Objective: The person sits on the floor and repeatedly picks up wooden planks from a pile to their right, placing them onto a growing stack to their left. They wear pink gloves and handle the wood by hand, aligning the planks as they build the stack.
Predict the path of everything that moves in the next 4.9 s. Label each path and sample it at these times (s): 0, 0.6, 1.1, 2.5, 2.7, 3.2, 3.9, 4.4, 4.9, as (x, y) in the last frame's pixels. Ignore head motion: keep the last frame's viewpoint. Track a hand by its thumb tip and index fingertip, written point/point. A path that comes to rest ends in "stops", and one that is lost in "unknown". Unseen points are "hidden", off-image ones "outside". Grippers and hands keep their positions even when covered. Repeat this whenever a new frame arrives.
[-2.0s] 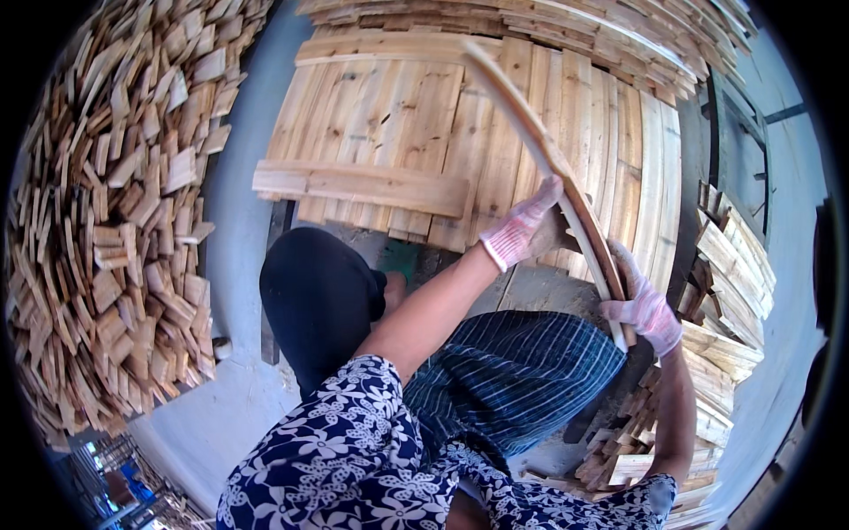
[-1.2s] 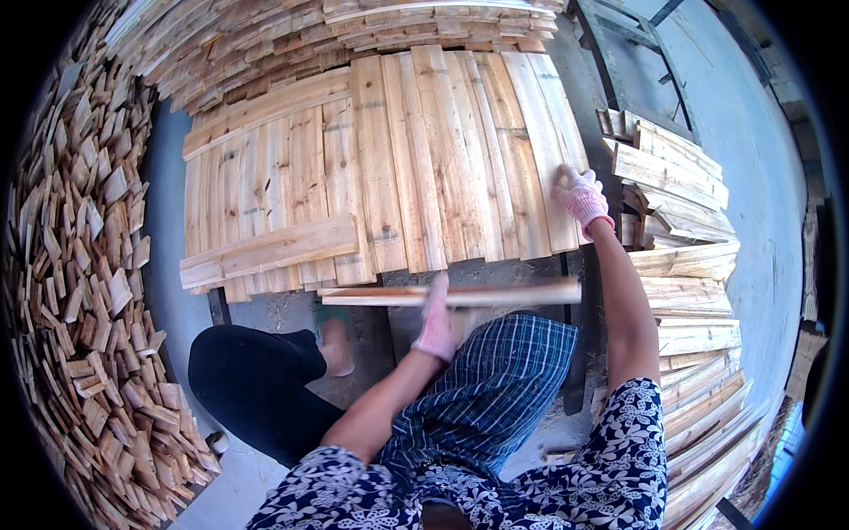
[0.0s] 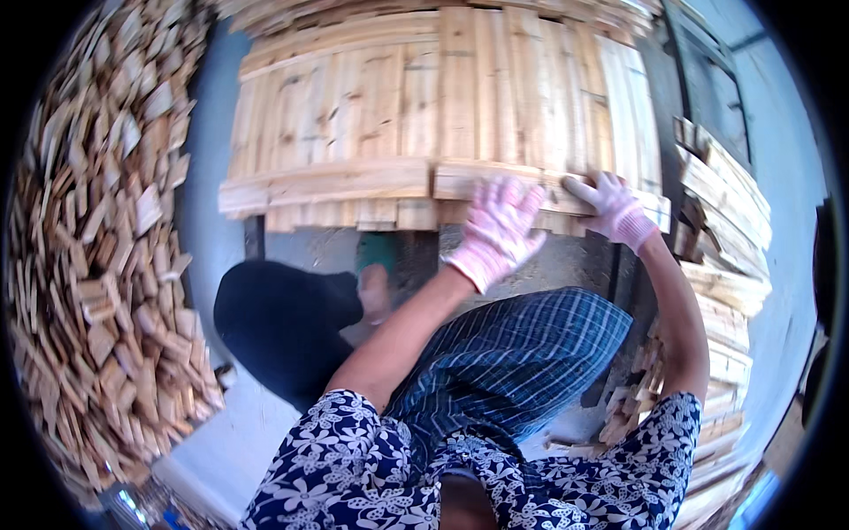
pair of pale wooden planks: (550, 193) (589, 196) stops
pale knotty wooden plank: hidden (713, 320) (710, 306) (591, 50) (573, 86) (550, 86) (588, 44) (570, 38) (570, 38)
bundle of broad reddish planks: hidden (689, 507) (689, 507) (689, 507) (689, 507) (689, 507) (689, 507) (689, 507) (653, 516)
left hand: (539, 236)/(534, 187) (498, 216)/(526, 164) (586, 237)/(602, 200) (599, 95)/(601, 70) (512, 100)/(499, 83) (389, 61)/(389, 38) (389, 68)/(387, 40) (524, 94)/(537, 71) (620, 519)/(629, 492)
right hand: (586, 221)/(568, 181) (704, 231)/(728, 237) (696, 296)/(723, 302) (613, 164)/(625, 99) (623, 159)/(614, 100) (560, 113)/(541, 72) (538, 46)/(518, 32) (679, 371)/(704, 353) outside

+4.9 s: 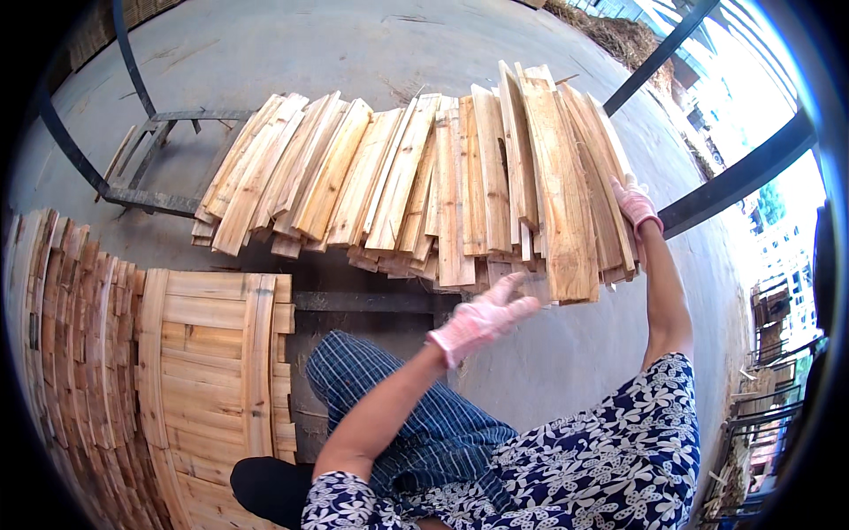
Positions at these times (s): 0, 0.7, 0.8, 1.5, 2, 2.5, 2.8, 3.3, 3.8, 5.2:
bundle of broad reddish planks: (564, 185) (553, 181) (543, 183) (531, 196) (508, 256) (407, 295) (228, 447) outside (225, 527) outside
left hand: (529, 299)/(511, 275) (566, 263)/(524, 256) (555, 269)/(523, 257) (513, 242)/(487, 229) (493, 315)/(494, 320) (445, 361)/(419, 314) (324, 461)/(298, 435) outside outside (218, 517)/(208, 528)
right hand: (605, 177)/(624, 168) (580, 193)/(601, 172) (574, 191)/(595, 171) (568, 194)/(561, 197) (566, 280)/(537, 275) (523, 270)/(486, 257) (297, 318)/(283, 330) (229, 519)/(206, 488) (238, 514)/(205, 477) (232, 491)/(195, 462)

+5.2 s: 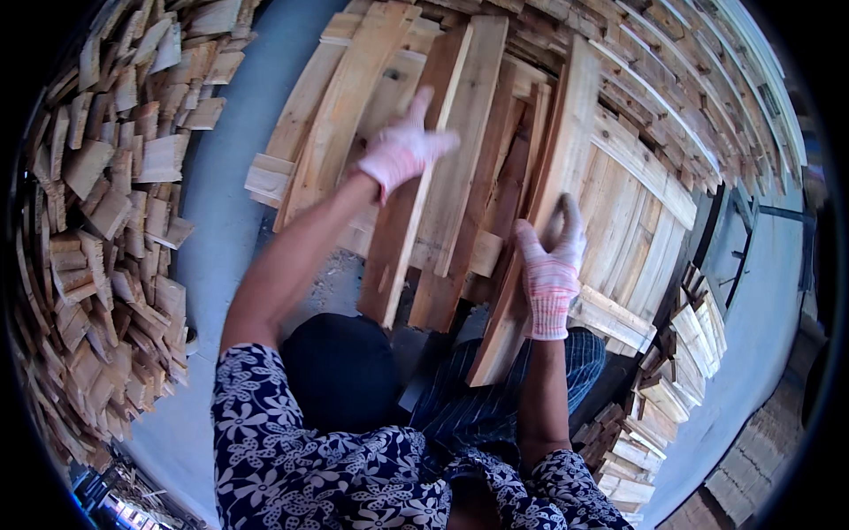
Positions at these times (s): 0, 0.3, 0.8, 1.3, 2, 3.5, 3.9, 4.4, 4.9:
bundle of broad reddish planks: (464, 185) (462, 179) (426, 150) (350, 138) (325, 143) (348, 128) (343, 113) (378, 111) (378, 111)
left hand: (461, 139)/(427, 89) (481, 122)/(448, 70) (379, 80)/(348, 59) (323, 87)/(299, 92) (325, 70)/(295, 63) (306, 74)/(278, 76) (298, 74)/(275, 72) (370, 49)/(357, 28) (586, 504)/(601, 475)
right hand: (518, 225)/(572, 197) (500, 213)/(563, 184) (441, 174)/(485, 142) (363, 152)/(408, 116) (338, 129)/(386, 97) (386, 110)/(422, 91) (378, 118)/(414, 96) (641, 341)/(660, 322) (592, 526)/outside

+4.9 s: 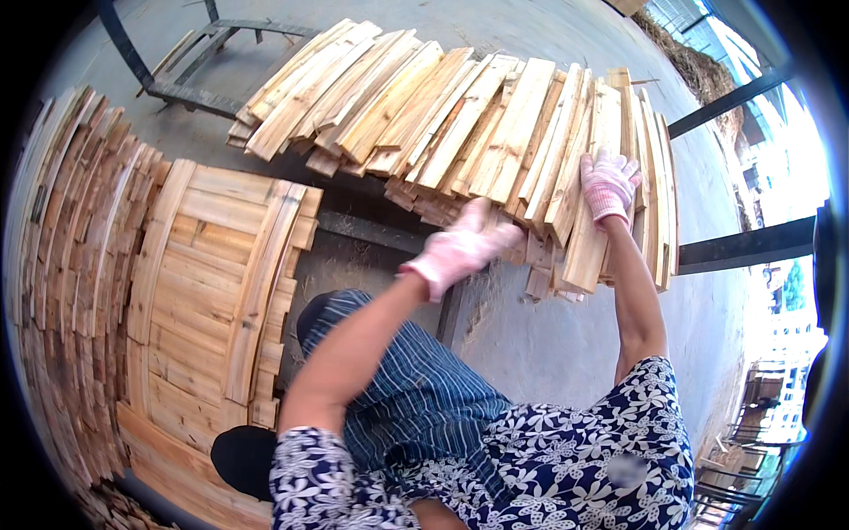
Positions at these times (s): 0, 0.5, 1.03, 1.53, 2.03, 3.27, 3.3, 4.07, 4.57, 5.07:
bundle of narrow pale planks: (557, 159) (553, 153) (511, 199) (511, 199) (503, 219) (202, 327) (204, 327) (194, 372) (192, 385) (197, 382)
left hand: (508, 229)/(475, 196) (546, 202)/(501, 181) (488, 271)/(441, 252) (486, 238)/(450, 217) (495, 250)/(454, 226) (202, 334)/(185, 349) (203, 336)/(185, 347) (200, 400)/(171, 400) (194, 458)/(173, 461) (211, 499)/(206, 509)
right hand: (587, 155)/(608, 151) (558, 142)/(579, 134) (549, 208)/(570, 190) (557, 237)/(548, 246) (559, 254)/(534, 245) (265, 348)/(257, 295) (251, 341)/(245, 291) (179, 340)/(162, 290) (191, 409)/(167, 378) (188, 397)/(166, 373)

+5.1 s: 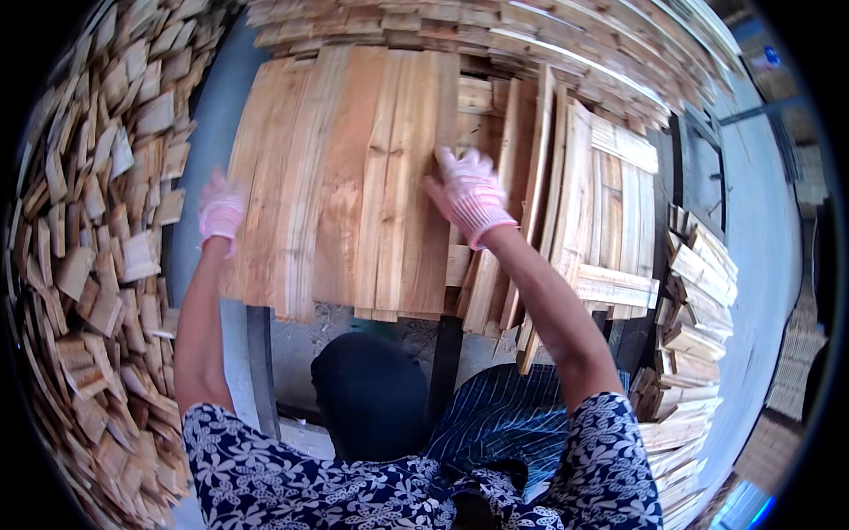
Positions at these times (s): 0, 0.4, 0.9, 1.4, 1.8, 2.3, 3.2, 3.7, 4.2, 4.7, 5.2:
bundle of narrow pale planks: (458, 192) (490, 199) (474, 194) (449, 192) (445, 196) (437, 185) stops
few golden wooden planks: hidden hidden hidden hidden (561, 221) (556, 249) (572, 223) (403, 175) (322, 216) (270, 273) (346, 359)
pair of whitish wooden planks: hidden hidden hidden hidden hidden (665, 423) (680, 434) (679, 205) (437, 155) (445, 171) (403, 161)
left hand: (238, 184)/(216, 171) (519, 187)/(469, 141) (494, 180)/(449, 135) (484, 192)/(491, 148) (484, 158)/(465, 125) (559, 229)/(544, 171) (582, 186)/(571, 130) (397, 114)/(338, 84) (342, 175)/(279, 154) (240, 229)/(235, 206) (323, 345)/(335, 329)
right hand: (430, 174)/(454, 138) (564, 181)/(596, 166) (516, 206)/(557, 169) (516, 215)/(550, 178) (475, 176)/(493, 159) (673, 347)/(682, 344) (660, 442)/(655, 432) (647, 343)/(665, 318) (494, 260)/(498, 216) (457, 216)/(464, 158) (445, 196)/(416, 155)

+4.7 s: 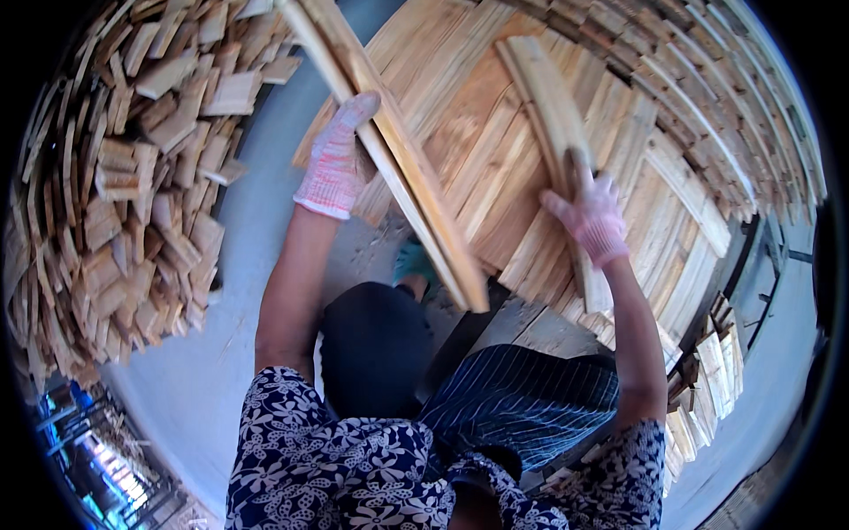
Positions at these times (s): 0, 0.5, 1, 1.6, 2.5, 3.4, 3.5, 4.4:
few golden wooden planks: (391, 152) (402, 271) (410, 238) (394, 227) (401, 149) (468, 162) (463, 166) (694, 228)
pair of whitish wooden planks: (564, 159) (532, 134) (534, 29) (521, 30) (527, 44) stops
left hand: (382, 106)/(376, 92) (383, 253)/(399, 248) (406, 231)/(422, 226) (385, 229)/(402, 227) (422, 200)/(415, 186) (380, 215)/(415, 152) (374, 218)/(410, 154) (714, 323)/(717, 303)
right hand: (558, 201)/(584, 156) (554, 181)/(546, 134) (554, 75)/(548, 33) (526, 56)/(517, 23) (501, 226)/(478, 172) (470, 219)/(457, 185) (468, 218)/(455, 185) (713, 365)/(701, 383)

